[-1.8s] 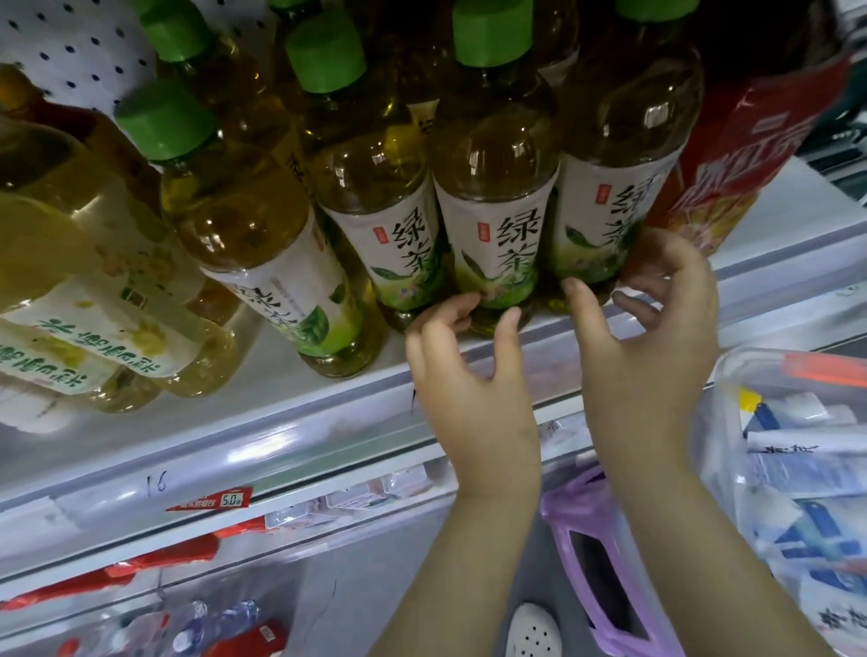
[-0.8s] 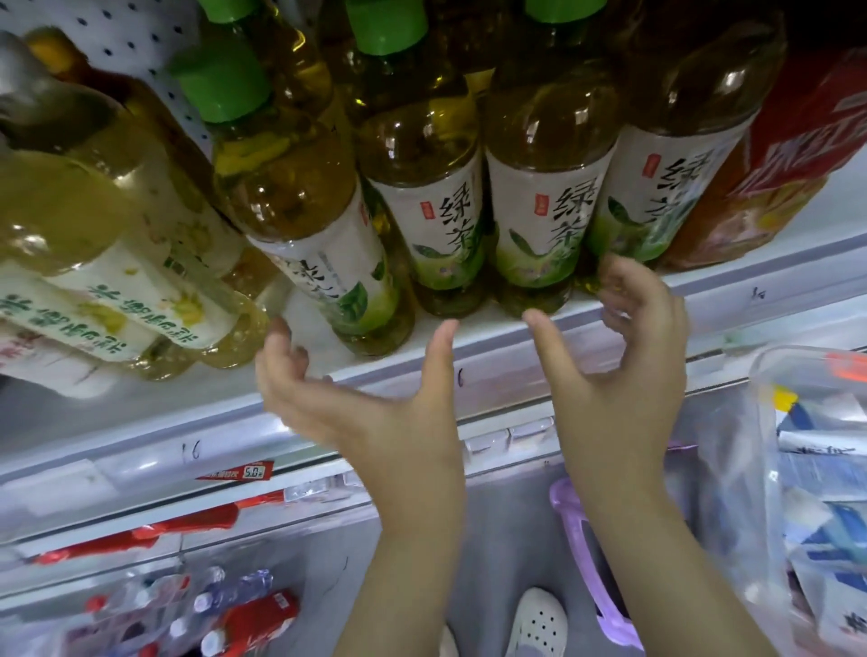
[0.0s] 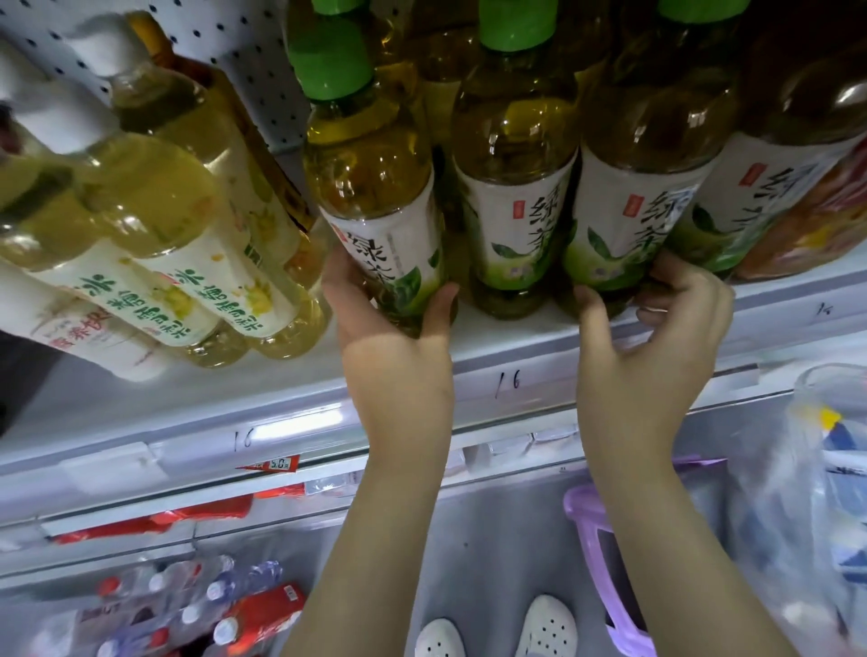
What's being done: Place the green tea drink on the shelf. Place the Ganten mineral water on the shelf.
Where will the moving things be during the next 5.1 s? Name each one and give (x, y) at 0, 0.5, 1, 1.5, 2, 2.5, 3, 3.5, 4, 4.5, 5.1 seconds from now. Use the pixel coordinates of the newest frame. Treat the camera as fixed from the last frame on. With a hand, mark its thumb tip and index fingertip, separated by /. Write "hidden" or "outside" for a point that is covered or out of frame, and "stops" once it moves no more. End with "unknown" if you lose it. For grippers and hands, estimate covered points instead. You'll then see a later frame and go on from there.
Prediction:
green tea bottle with green cap: (377, 203) (362, 202) (362, 202) (362, 202) (362, 202) (391, 205) (408, 209) (422, 229) (422, 229) (422, 229) hidden
green tea bottle with green cap: (513, 176) (513, 176) (503, 179) (499, 182) (518, 195) (518, 195) (518, 195) (518, 195) (518, 195) (518, 195) hidden
green tea bottle with green cap: (643, 169) (642, 170) (635, 169) (632, 165) (633, 165) (638, 168) (640, 169) (641, 199) (641, 199) hidden hidden
left hand: (448, 286)/(343, 235) (543, 294)/(473, 258) (530, 266)/(472, 227) (532, 274)/(484, 229) (412, 315)/(363, 274) (433, 297)/(371, 243) (457, 299)/(388, 258) (354, 471)/(359, 406) unknown
right hand: (590, 291)/(647, 269) (593, 290)/(647, 268) (597, 292)/(641, 274) (594, 290)/(634, 276) (600, 294)/(638, 273) (601, 294)/(636, 273) (602, 297)/(635, 281) (699, 411)/(718, 335) unknown

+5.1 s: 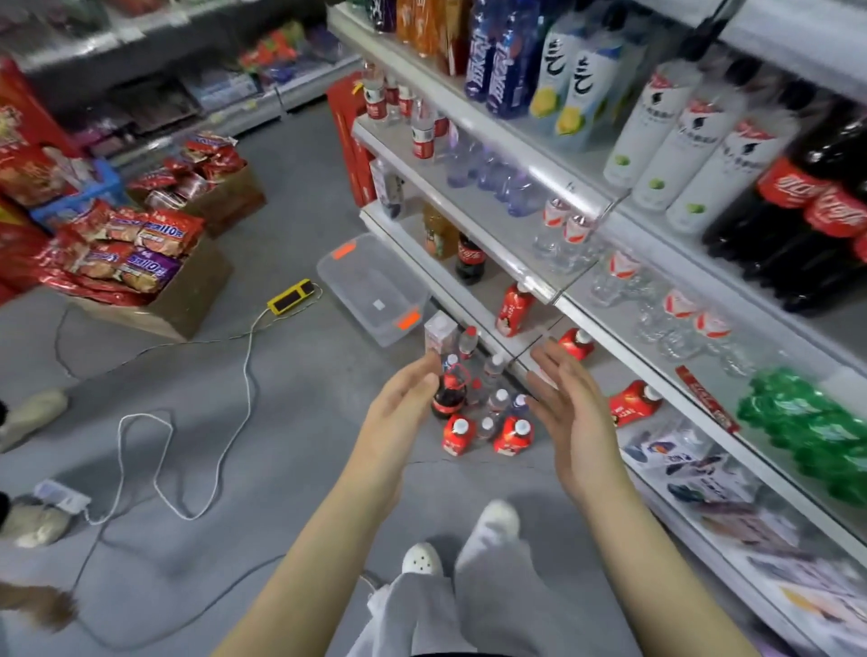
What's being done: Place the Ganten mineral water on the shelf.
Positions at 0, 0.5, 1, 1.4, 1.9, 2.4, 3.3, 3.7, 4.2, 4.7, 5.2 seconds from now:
purple Ganten water bottle: (452, 368) (452, 368) (452, 368) (452, 368) (464, 394) (449, 327) (383, 258) (390, 255) (398, 235) (452, 229) (478, 200)
left hand: (434, 377)/(442, 355) (406, 285)/(415, 280) (401, 280)/(407, 287) (409, 325)/(416, 330) (402, 346)/(409, 346) (404, 289)/(410, 266) (258, 140)/(288, 147) (309, 127)/(335, 142) (337, 124)/(344, 127) (405, 174)/(416, 182) (438, 193)/(445, 187)
right hand: (557, 364)/(546, 343) (509, 293)/(497, 280) (456, 289)/(456, 290) (442, 352)/(446, 353) (449, 361)/(450, 355) (429, 260)/(425, 249) (279, 119)/(304, 118) (324, 123)/(358, 134) (354, 116)/(365, 125) (412, 165)/(420, 169) (440, 177)/(449, 172)

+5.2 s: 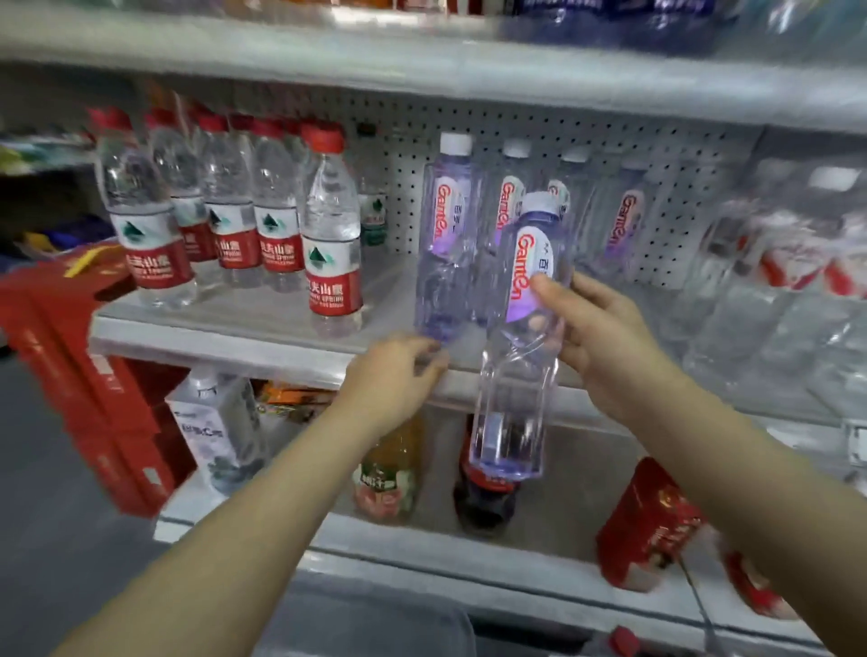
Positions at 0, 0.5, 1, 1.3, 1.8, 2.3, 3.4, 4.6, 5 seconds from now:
purple Ganten water bottle: (522, 339) (532, 265) (511, 255) (506, 255) (506, 252) (501, 250) stops
left hand: (447, 358)/(441, 342) (444, 366)/(431, 365) (446, 364)/(427, 362) (446, 363)/(428, 362) (453, 286)/(424, 252) (444, 293)/(419, 253) outside/(607, 647) outside (604, 656)/(611, 655)
right hand: (527, 278)/(519, 269) (530, 207)/(546, 204) (509, 238)/(526, 201) (489, 275)/(537, 230) (491, 285)/(536, 243) (484, 281)/(524, 245) outside outside outside

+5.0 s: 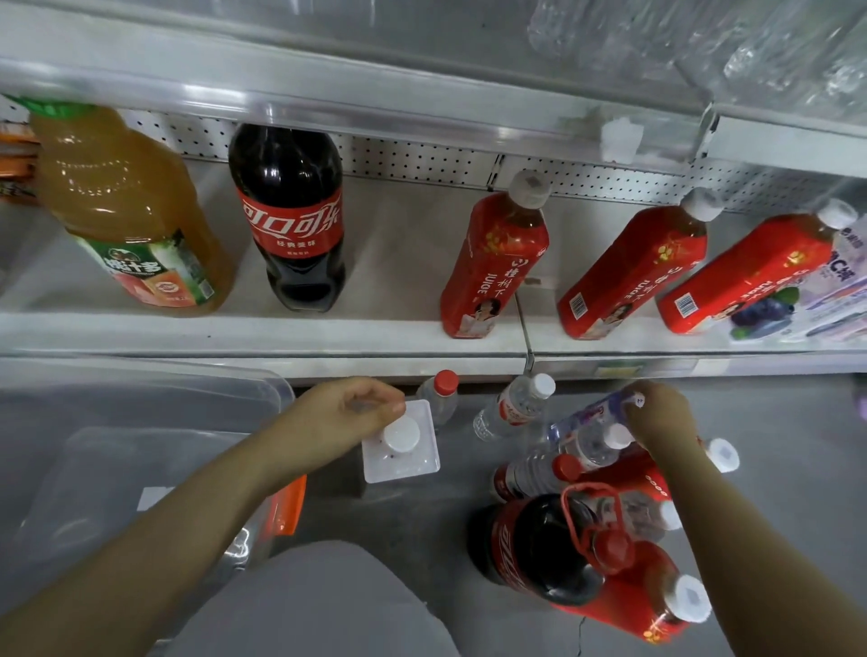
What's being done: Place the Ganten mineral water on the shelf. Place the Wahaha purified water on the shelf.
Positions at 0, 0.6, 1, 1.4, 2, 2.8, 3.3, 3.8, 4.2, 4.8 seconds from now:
purple Ganten water bottle: (592, 416) (576, 328) (172, 189) outside outside outside outside outside outside outside
left hand: (401, 406)/(410, 402) (422, 376)/(424, 310) (261, 338)/(195, 190) (150, 256)/(22, 83) outside outside outside outside outside (369, 318)/(378, 293)
right hand: (626, 408)/(618, 400) (670, 251)/(632, 222) unknown

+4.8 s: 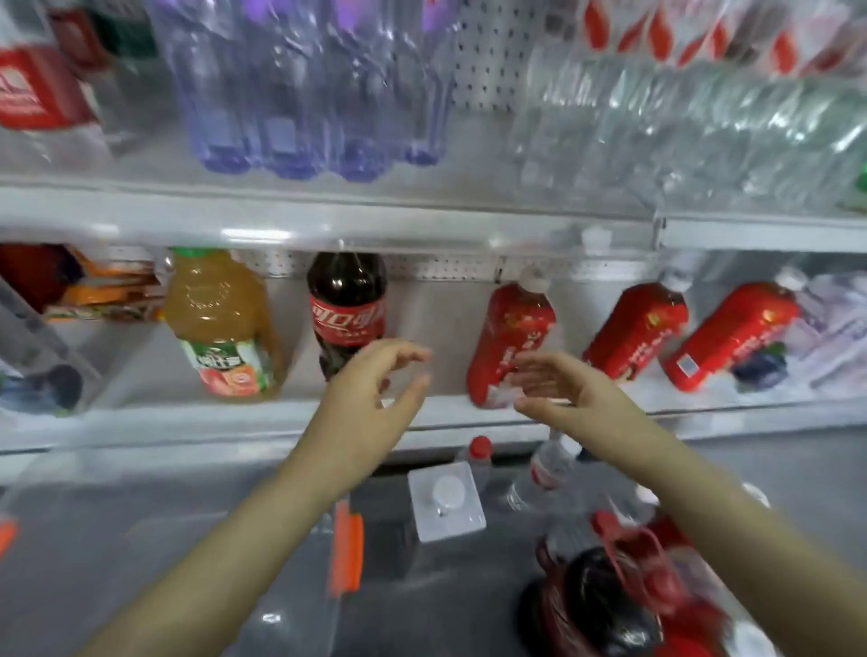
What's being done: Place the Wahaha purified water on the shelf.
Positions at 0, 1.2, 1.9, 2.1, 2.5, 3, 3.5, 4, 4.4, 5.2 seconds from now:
clear Wahaha bottle with red-white label: (545, 471) (546, 467) (613, 355) (639, 320) (621, 241) (644, 260) (714, 246) (804, 165) (807, 39) (734, 66)
left hand: (430, 376)/(438, 356) (481, 436)/(497, 428) (552, 429)/(537, 352) (587, 416)/(599, 334) (643, 346)/(594, 270) (651, 342)/(633, 285) (712, 324)/(724, 263) (580, 204)/(542, 162) (550, 218)/(519, 197) (552, 220)/(522, 193)
right hand: (516, 408)/(510, 368) (562, 456)/(561, 439) (648, 305)/(639, 267) (743, 219)/(717, 167) (647, 230)/(675, 114) (636, 274)/(690, 186) (696, 261)/(729, 180) (796, 159)/(860, 95) (775, 72)/outside (716, 68)/(806, 6)

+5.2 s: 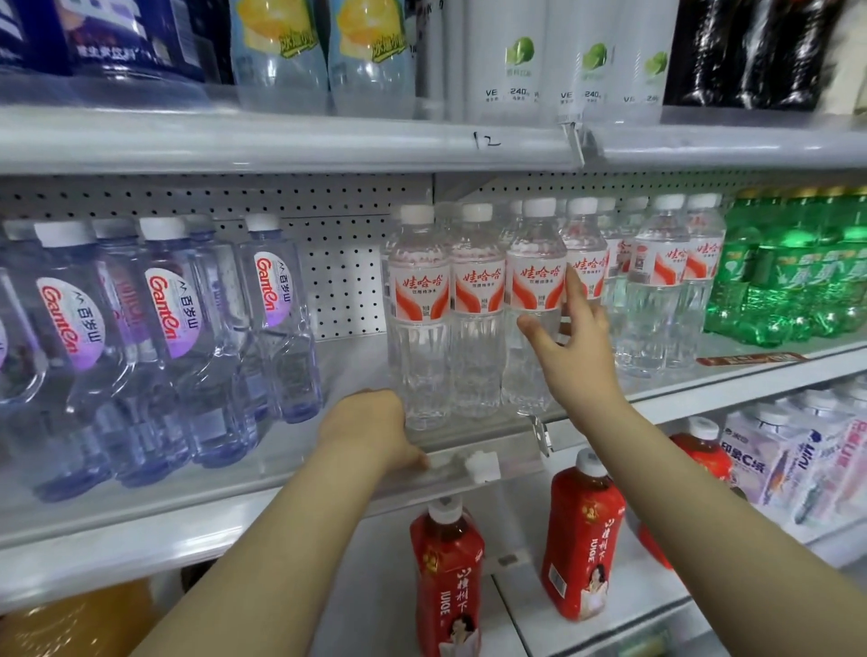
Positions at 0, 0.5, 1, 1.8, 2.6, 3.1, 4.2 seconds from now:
left hand: (431, 457)/(397, 435) (431, 457)/(396, 439) (431, 456)/(393, 451) (420, 497)/(401, 441) outside outside unknown
right hand: (521, 311)/(569, 260) (520, 352)/(569, 283) (528, 356)/(561, 310) (561, 470)/(569, 433) outside (442, 655)/(436, 602) unknown

